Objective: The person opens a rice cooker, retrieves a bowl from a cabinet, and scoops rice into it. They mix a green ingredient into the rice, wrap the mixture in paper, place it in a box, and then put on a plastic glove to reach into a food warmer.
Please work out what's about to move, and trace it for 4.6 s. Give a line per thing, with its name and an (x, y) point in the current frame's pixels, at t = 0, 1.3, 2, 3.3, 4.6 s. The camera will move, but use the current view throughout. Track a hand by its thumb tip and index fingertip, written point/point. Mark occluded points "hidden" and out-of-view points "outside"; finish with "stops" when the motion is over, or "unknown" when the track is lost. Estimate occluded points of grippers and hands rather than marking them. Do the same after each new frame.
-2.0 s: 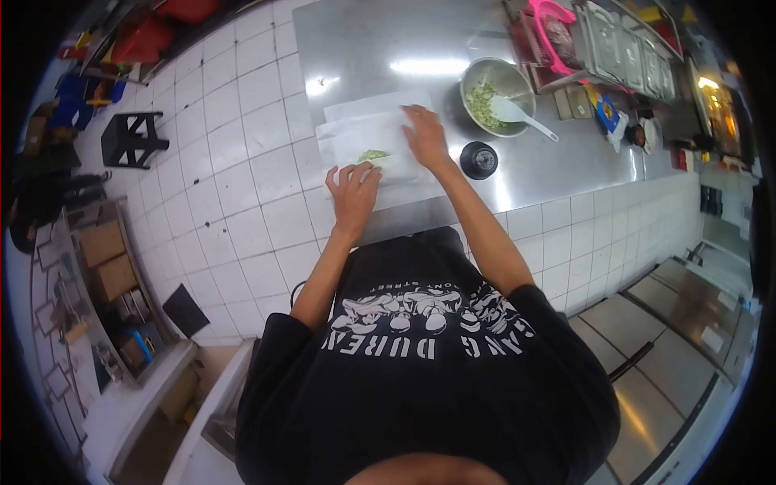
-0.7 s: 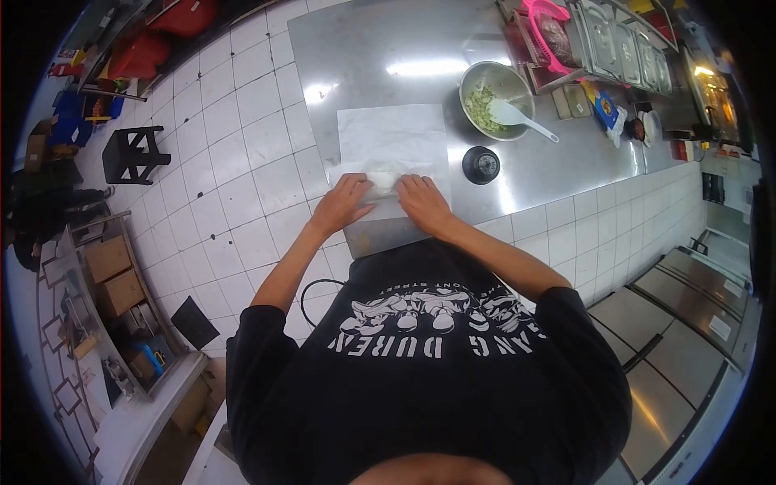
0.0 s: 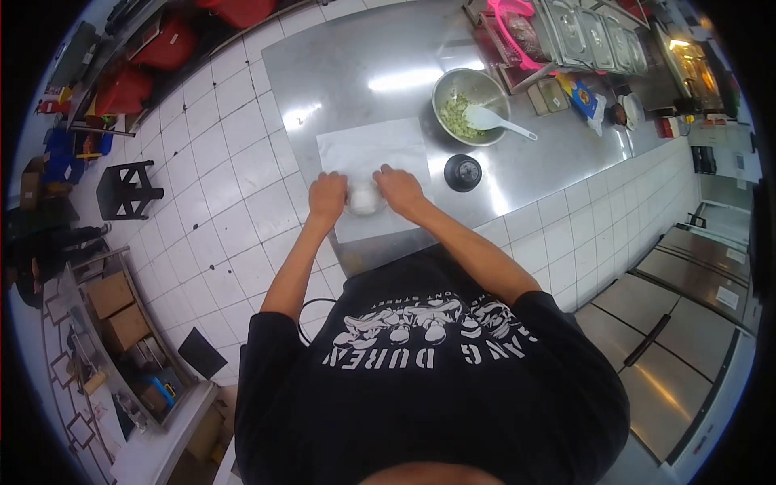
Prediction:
paper-wrapped rice portion: (363, 198) (346, 205) (338, 203) (380, 179) (331, 143)
stack of white wrapping paper: (371, 152) (371, 152) (367, 145) (380, 125) (380, 125)
steel mixing bowl: (470, 107) (470, 107) (470, 107) (470, 107) (471, 60)
white rice paddle: (495, 120) (495, 120) (495, 120) (495, 120) (497, 82)
small black bowl: (462, 172) (462, 172) (462, 172) (462, 172) (465, 62)
left hand: (341, 188)/(340, 186) (366, 207)/(342, 195) (353, 203)/(323, 199) (392, 182)/(379, 169) (319, 133)/(322, 139)
right hand: (384, 185)/(383, 181) (380, 218)/(373, 192) (418, 164)/(423, 139) (410, 175)/(402, 173) (479, 82)/(468, 86)

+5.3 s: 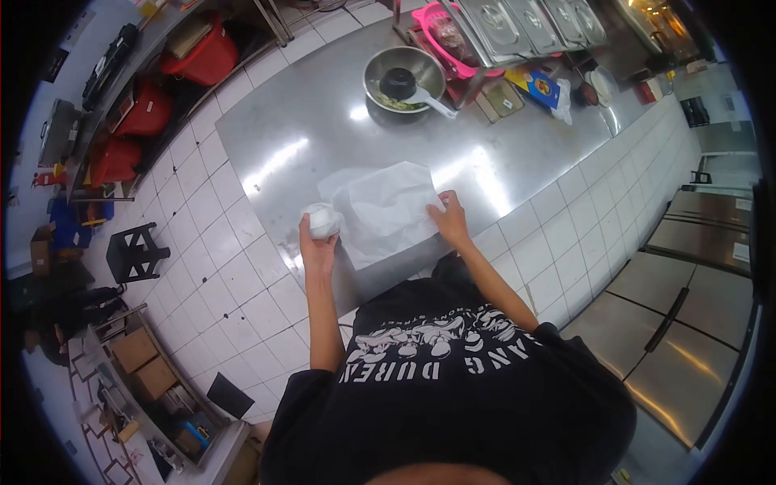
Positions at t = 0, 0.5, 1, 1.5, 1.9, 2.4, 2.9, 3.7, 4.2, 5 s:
paper-wrapped rice portion: (321, 221) (419, 211) (624, 158) (667, 139) (641, 90) (644, 85) (657, 85) stops
stack of white wrapping paper: (383, 211) (418, 215) stops
sliding glass warmer door: hidden hidden hidden (679, 58) (679, 58) (679, 58) (679, 58) (676, 53) (676, 56) (698, 70)
left hand: (302, 217)/(312, 211) (439, 210)/(426, 199) (640, 162)/(630, 151) (668, 128)/(657, 123) (648, 88)/(640, 86) (652, 85)/(648, 85) (671, 91)/(666, 90) (683, 65)/(678, 63) (689, 65)/(682, 60) (666, 156)/(664, 158)
right hand: (429, 202)/(440, 193) (501, 206)/(502, 186) (645, 163)/(634, 156) (676, 136)/(672, 137) (649, 87)/(646, 82) (652, 86)/(649, 79) (666, 88)/(662, 79) (679, 93)/(677, 93) (677, 89)/(677, 92) (674, 115)/(672, 115)

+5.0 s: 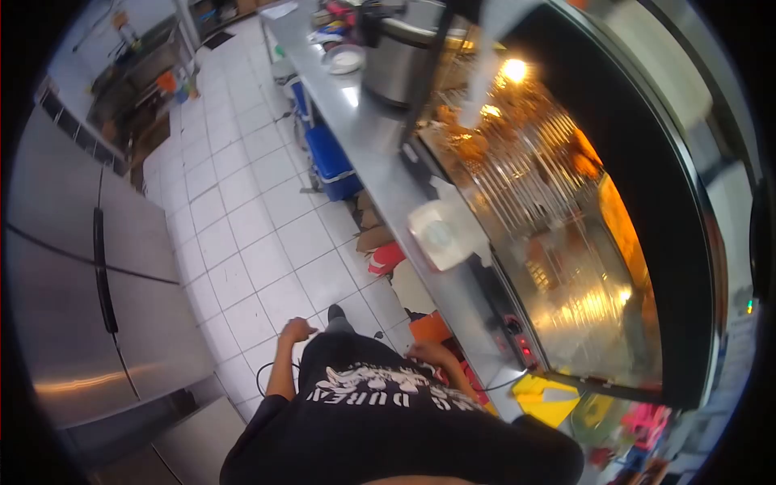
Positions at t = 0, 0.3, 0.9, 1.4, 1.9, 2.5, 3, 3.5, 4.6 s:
clear plastic glove: hidden hidden hidden hidden (322, 36) (317, 14) (321, 21) (331, 57) (300, 47)
left hand: (314, 332)/(309, 329) (250, 281)/(251, 286) (273, 104)/(274, 105) (308, 36)/(308, 40) (327, 36)/(328, 43) (320, 28)/(321, 36) (311, 23)/(315, 27) (327, 38)/(329, 43) (340, 25)/(341, 23)
right hand: (408, 354)/(411, 357) (351, 236)/(353, 242) (314, 45)/(315, 47) (322, 35)/(326, 36) (318, 29)/(320, 32) (322, 15)/(326, 15) (327, 21)/(328, 27) (364, 63)/(363, 69) (320, 39)/(322, 43)

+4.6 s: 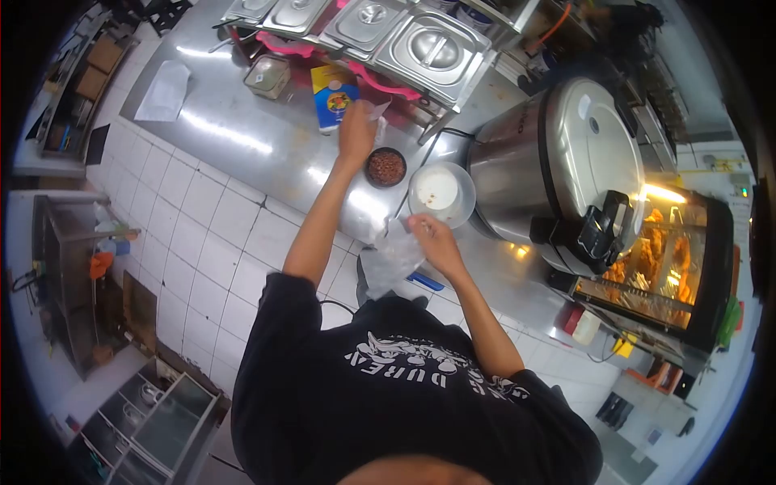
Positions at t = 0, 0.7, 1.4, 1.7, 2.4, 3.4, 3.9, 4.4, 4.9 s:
clear plastic glove: (393, 257) (486, 302) (581, 382) (581, 393) (605, 361) (606, 383) (596, 387) (598, 387) (624, 377)
left hand: (379, 120)/(375, 111) (411, 131)/(409, 113) (572, 382)/(571, 377) (579, 396)/(579, 393) (600, 367)/(604, 363) (594, 400)/(594, 398) (590, 395)/(588, 394) (601, 399)/(604, 395) (605, 391)/(607, 390)
right hand: (417, 220)/(414, 216) (502, 307)/(502, 297) (583, 410)/(592, 409) (573, 409)/(567, 403) (595, 380)/(594, 375) (603, 388)/(600, 388) (595, 392)/(596, 390) (596, 385)/(595, 382) (627, 379)/(630, 365)

